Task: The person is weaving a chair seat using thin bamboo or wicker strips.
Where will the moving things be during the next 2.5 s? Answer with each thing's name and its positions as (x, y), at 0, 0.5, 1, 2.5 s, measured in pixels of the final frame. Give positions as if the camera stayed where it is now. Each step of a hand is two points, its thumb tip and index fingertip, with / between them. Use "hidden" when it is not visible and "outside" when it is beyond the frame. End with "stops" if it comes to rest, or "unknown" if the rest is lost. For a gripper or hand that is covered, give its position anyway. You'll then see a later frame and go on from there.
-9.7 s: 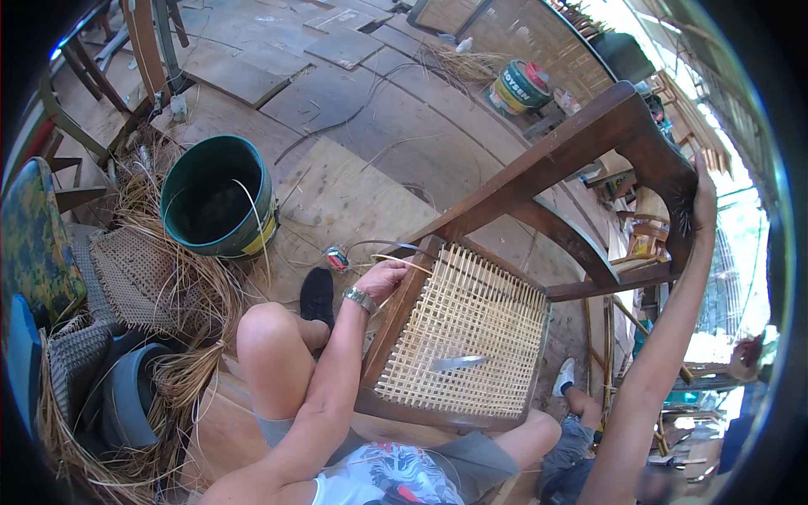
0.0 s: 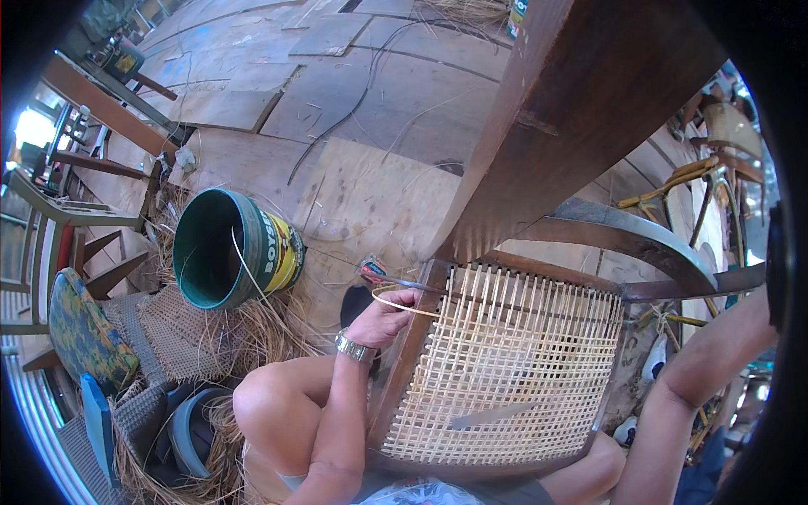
thin wicker strip: (394, 304) (397, 301) (411, 290) (416, 297)
left hand: (421, 310)/(429, 302) (424, 310)/(431, 302) (425, 305)/(432, 278) (411, 299)/(430, 281)

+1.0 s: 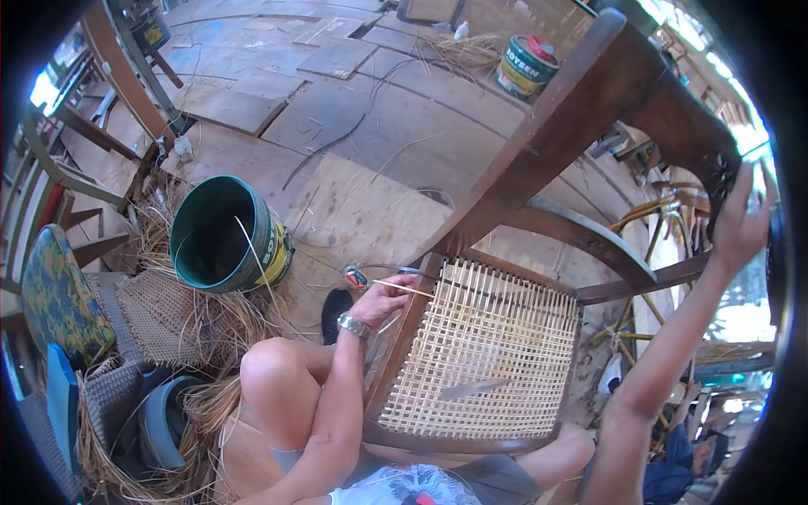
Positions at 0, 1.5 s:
right hand: (754, 189)/(761, 181) (460, 291)/(435, 300)

